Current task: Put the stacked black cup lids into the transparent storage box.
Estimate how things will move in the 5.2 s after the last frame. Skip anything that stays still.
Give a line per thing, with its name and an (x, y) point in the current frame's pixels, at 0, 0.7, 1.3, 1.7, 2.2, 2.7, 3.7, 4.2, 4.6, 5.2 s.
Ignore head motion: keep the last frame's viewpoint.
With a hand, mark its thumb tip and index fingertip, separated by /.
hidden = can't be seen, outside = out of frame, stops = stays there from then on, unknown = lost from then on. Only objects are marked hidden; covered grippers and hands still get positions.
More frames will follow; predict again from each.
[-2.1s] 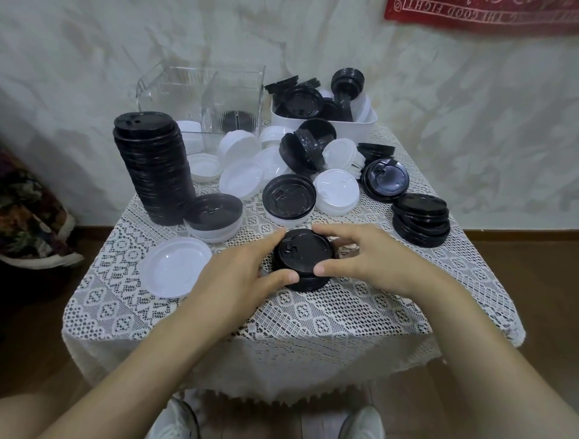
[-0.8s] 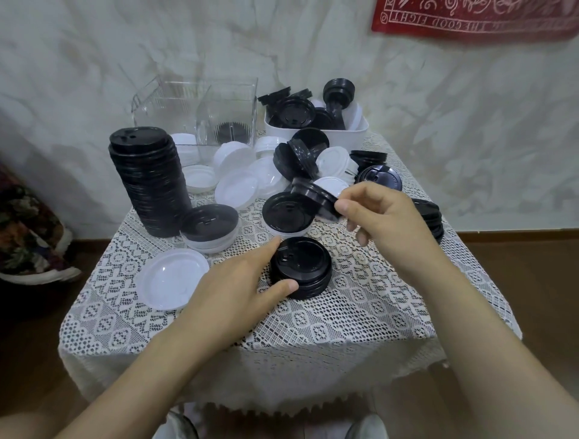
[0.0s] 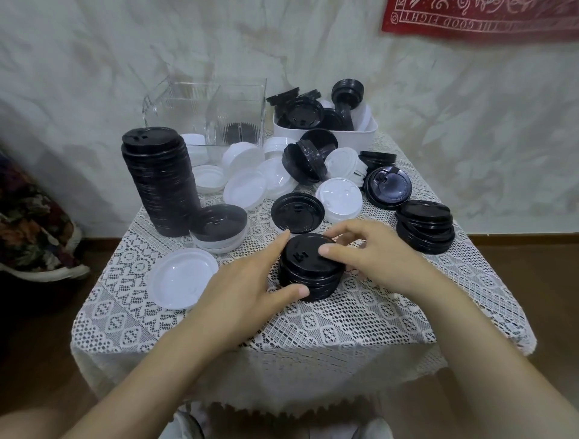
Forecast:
black cup lid: (298, 212) (298, 212) (298, 212) (298, 212) (298, 212) (312, 213) (328, 224) (313, 264) stops
left hand: (308, 285)/(294, 221) (299, 270)/(297, 223) (304, 280)/(306, 241) (306, 279)/(306, 240) (317, 291)/(304, 230) (316, 289)/(293, 226) (315, 295)/(301, 232) (314, 302)/(305, 231) (311, 288)/(310, 233) (306, 293)/(311, 246)
right hand: (320, 246)/(322, 240) (314, 278)/(310, 240) (317, 283)/(308, 242) (317, 287)/(314, 244) (329, 226)/(314, 209) (320, 231)/(328, 225) (353, 215)/(360, 232) (332, 244)/(346, 260) (323, 271)/(318, 246) (324, 296)/(309, 252)

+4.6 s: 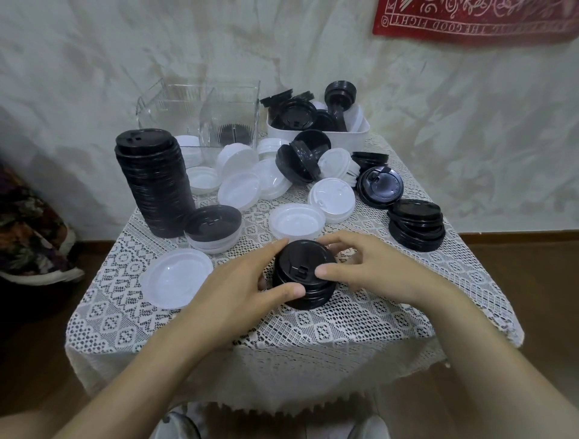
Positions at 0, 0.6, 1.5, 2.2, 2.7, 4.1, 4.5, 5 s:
stack of black cup lids: (304, 278) (304, 280) (315, 274) (318, 273) (318, 278) (318, 285) stops
black cup lid: (305, 262) (305, 264) (317, 259) (319, 263) (319, 263) hidden hidden hidden
short stack of black cup lids: (416, 224) (416, 224) (416, 224) (375, 222) (364, 234) (322, 256) stops
left hand: (304, 286)/(303, 232) (300, 292)/(304, 245) (316, 278)/(307, 233) (326, 288)/(307, 234) (322, 295)/(307, 237) (321, 295)/(306, 237) (313, 285)/(307, 236) (313, 278)/(297, 220)
right hand: (316, 269)/(311, 245) (317, 294)/(302, 251) (325, 280)/(328, 236) (365, 238)/(375, 210) (362, 233)/(371, 215) (326, 286)/(319, 239) (328, 277)/(318, 239) (324, 282)/(314, 241)

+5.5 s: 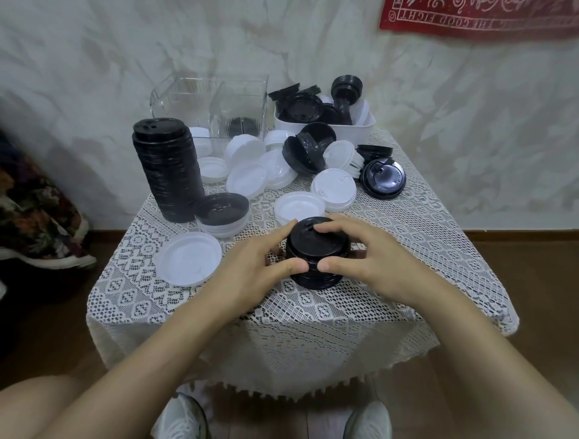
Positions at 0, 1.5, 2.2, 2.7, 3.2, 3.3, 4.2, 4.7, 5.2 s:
stack of black cup lids: (317, 266) (318, 256) (318, 256) (319, 255) (321, 255) (322, 254) (316, 247) stops
black cup lid: (222, 208) (301, 191) (324, 219) (319, 228) (321, 232) (321, 233) (316, 229) stops
left hand: (307, 263)/(303, 215) (284, 214)/(285, 212) (297, 227)/(298, 205) (309, 241)/(305, 206) (320, 246)/(313, 204) (322, 247)/(315, 205) (322, 258)/(315, 209) (321, 257)/(316, 204) (317, 256)/(311, 204)
right hand: (320, 266)/(313, 226) (328, 233)/(328, 202) (348, 212)/(341, 203) (338, 216)/(329, 216) (340, 221)/(328, 221) (341, 223)/(330, 222) (325, 253)/(327, 208) (324, 254)/(325, 213) (321, 250)/(322, 206)

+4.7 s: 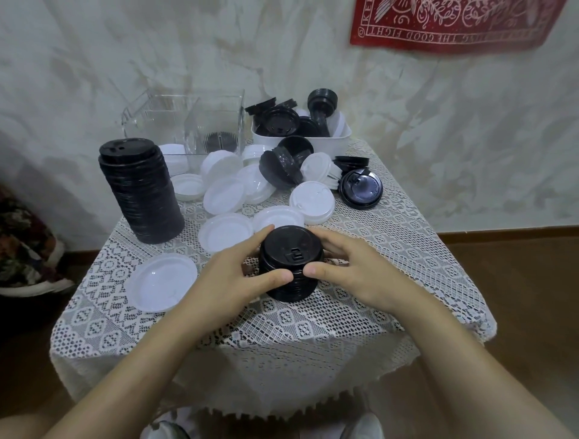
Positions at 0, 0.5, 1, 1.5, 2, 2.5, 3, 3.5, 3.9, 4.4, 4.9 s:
stack of black cup lids: (290, 266) (288, 266) (287, 261) (286, 254) (288, 258) stops
nested black cup lids: (288, 166) (288, 166) (288, 166) (284, 163) (297, 182) (268, 192) (291, 192) (288, 237) (289, 238) stops
black cup lid: (272, 170) (272, 170) (272, 170) (270, 168) (279, 186) (239, 190) (233, 201) (234, 215) (234, 215) (239, 218) (240, 218)
left hand: (295, 275)/(288, 221) (291, 275)/(285, 221) (290, 269)/(281, 223) (288, 267)/(281, 221) (283, 252)/(267, 208) (249, 203)/(241, 180) (259, 217)/(222, 163) (255, 226)/(223, 178) (253, 227)/(223, 182) (260, 230)/(231, 187) (262, 232)/(234, 187)
right hand: (301, 270)/(301, 228) (297, 267)/(297, 222) (309, 207)/(307, 205) (279, 187)/(294, 165) (298, 200)/(297, 178) (267, 216)/(263, 185) (291, 215)/(293, 179) (291, 266)/(282, 225) (293, 261)/(287, 227) (294, 264)/(292, 217) (292, 267)/(290, 219)

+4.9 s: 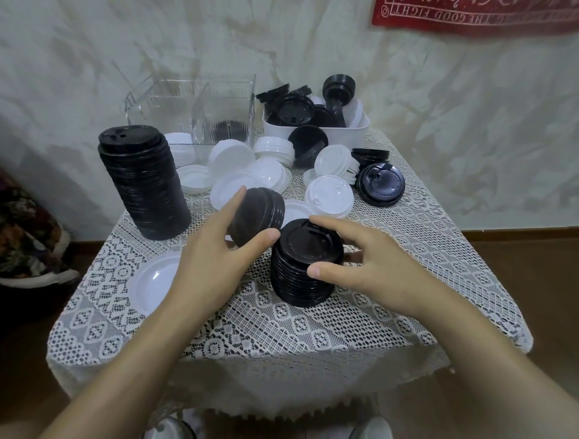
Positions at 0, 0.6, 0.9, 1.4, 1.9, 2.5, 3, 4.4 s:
black cup lid: (253, 216) (254, 217) (255, 212) (274, 198) (305, 207) (300, 182) (314, 221) (321, 210)
black cup lid: hidden hidden hidden hidden (340, 205) (339, 209) (380, 194) (353, 210)
left hand: (277, 232)/(246, 181) (279, 233)/(247, 181) (278, 232)/(248, 172) (289, 225)/(266, 160) (316, 254)/(307, 168) (304, 220)/(306, 174) (330, 257)/(312, 183) (338, 250)/(309, 161)
right hand: (311, 273)/(307, 217) (305, 274)/(305, 220) (309, 265)/(307, 208) (319, 213)/(315, 187) (343, 196)/(350, 211) (360, 185)/(363, 201) (402, 183)/(389, 181) (358, 204)/(355, 214)

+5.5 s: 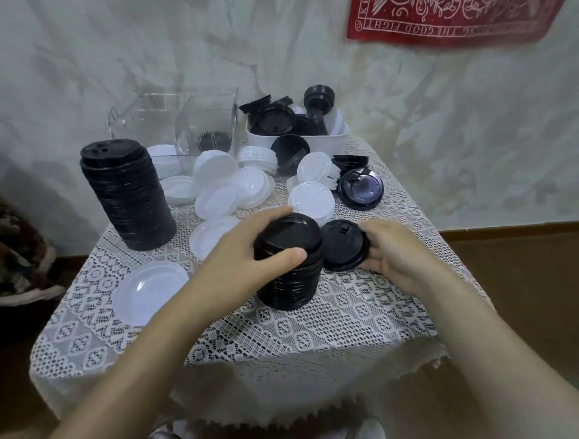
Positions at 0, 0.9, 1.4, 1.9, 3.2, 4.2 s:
left hand: (305, 255)/(299, 210) (288, 268)/(278, 213) (283, 271)/(280, 223) (276, 267)/(268, 221) (281, 270)/(267, 215) (290, 286)/(269, 221)
right hand: (356, 228)/(345, 236) (292, 240)/(284, 221) (286, 244)/(278, 231) (300, 261)/(293, 210) (301, 268)/(291, 217) (297, 267)/(295, 220)

